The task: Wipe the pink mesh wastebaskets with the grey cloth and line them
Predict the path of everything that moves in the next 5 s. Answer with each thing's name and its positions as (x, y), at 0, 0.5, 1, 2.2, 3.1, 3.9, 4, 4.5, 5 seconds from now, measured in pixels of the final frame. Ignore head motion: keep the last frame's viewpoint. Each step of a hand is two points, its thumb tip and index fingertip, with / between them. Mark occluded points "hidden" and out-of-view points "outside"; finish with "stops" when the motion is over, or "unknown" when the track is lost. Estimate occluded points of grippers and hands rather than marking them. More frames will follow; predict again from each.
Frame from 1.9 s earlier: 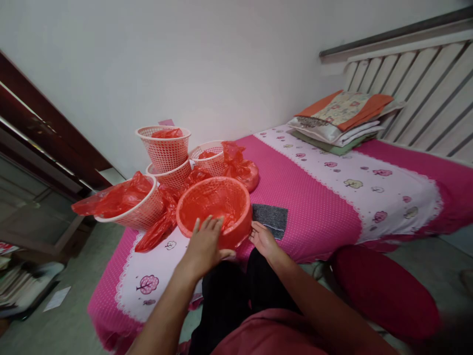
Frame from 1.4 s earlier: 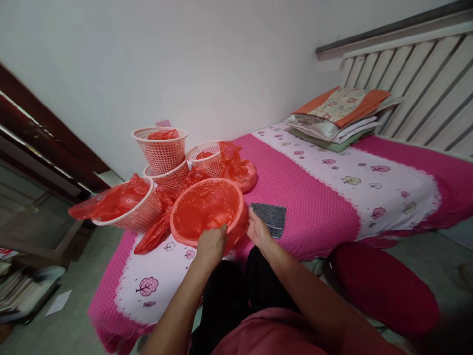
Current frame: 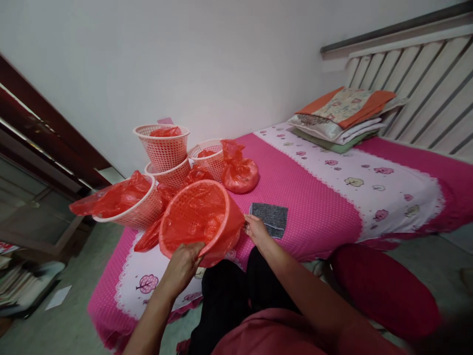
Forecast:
pink mesh wastebasket lined with a red bag: (200, 221) (199, 222) (199, 221) (202, 256) (208, 273) (208, 274) (208, 273) (208, 272) (210, 277)
left hand: (204, 251)/(203, 260) (204, 249)/(207, 255) (205, 248)/(206, 256) (201, 306)/(216, 293) (210, 318)/(221, 305) (210, 321)/(220, 304) (211, 320)/(221, 304) (213, 314)/(221, 302) (214, 320)/(222, 306)
right hand: (241, 211)/(243, 217) (232, 235)/(236, 235) (225, 246)/(230, 247) (226, 209)/(234, 215) (224, 217)/(228, 219) (231, 223)/(236, 226) (233, 222)/(236, 225) (241, 222)/(246, 227) (239, 220)/(241, 224)

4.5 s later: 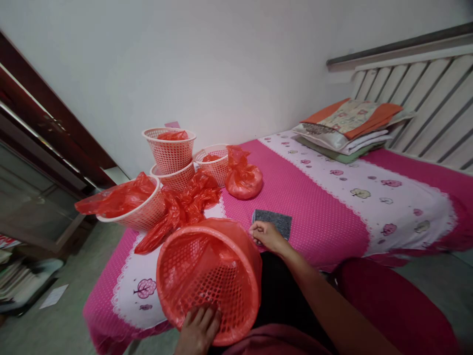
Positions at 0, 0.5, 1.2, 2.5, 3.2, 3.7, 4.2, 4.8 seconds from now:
pink mesh wastebasket lined with a red bag: (209, 279) (211, 284) (213, 286) (203, 277) (205, 257) (217, 225) (219, 219) (219, 219)
left hand: (212, 325)/(221, 312) (212, 331)/(221, 317) (218, 339)/(222, 318) (202, 325)/(220, 310) (201, 308)/(220, 295) (218, 260)/(226, 263) (208, 243)/(205, 228) (206, 248)/(205, 248)
right hand: (245, 229)/(250, 234) (243, 227)/(245, 231) (229, 228)/(235, 230) (249, 234)/(245, 244) (252, 232)/(253, 237) (252, 221)/(258, 205) (267, 221)/(259, 225) (264, 222)/(266, 211)

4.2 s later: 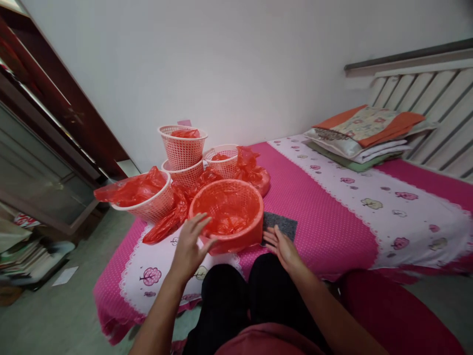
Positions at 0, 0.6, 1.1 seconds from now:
pink mesh wastebasket lined with a red bag: (226, 215) (226, 215) (233, 223)
left hand: (215, 238)/(213, 223) (212, 243)/(210, 242) (198, 208)/(191, 201)
right hand: (273, 222)/(264, 226) (270, 223)/(273, 213) (255, 257)/(242, 256)

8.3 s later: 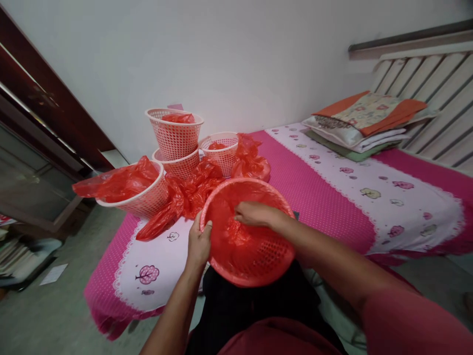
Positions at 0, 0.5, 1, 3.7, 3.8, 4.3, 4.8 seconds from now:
pink mesh wastebasket lined with a red bag: (248, 232) (238, 217) (236, 211) hidden (235, 211) (233, 209) (230, 212)
left hand: (212, 219)/(208, 207) (207, 205)/(206, 197) (185, 208)/(189, 207) (235, 296)/(238, 271) (231, 291)/(235, 273) (196, 206)/(193, 207) (195, 219)/(194, 207)
right hand: (237, 208)/(243, 207) (274, 201)/(275, 210) (271, 192)/(271, 202) unknown

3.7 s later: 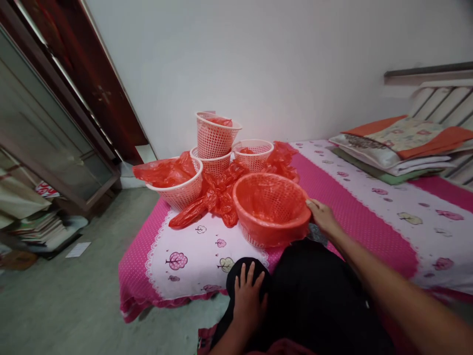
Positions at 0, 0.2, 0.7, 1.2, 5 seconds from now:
left hand: (262, 295)/(264, 272) (258, 289)/(262, 272) (239, 198)/(231, 200) (237, 209)/(233, 200) (244, 207)/(240, 210)

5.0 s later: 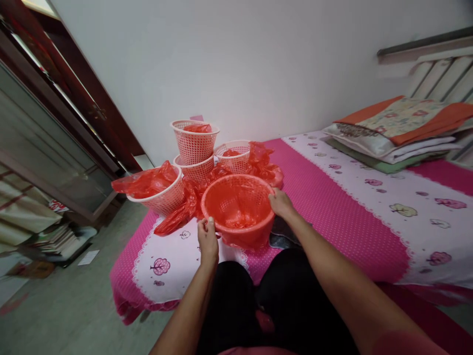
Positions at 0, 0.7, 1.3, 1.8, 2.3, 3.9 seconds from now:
left hand: (210, 216)/(211, 218) (246, 226)/(245, 228) (242, 224)/(242, 230) (243, 223)/(243, 228) (245, 222)/(245, 226) (242, 229)/(245, 233)
right hand: (270, 193)/(266, 193) (268, 220)/(272, 219) (271, 212)/(273, 211) (269, 216)/(272, 218) (265, 232)/(269, 230) (226, 221)/(234, 228)

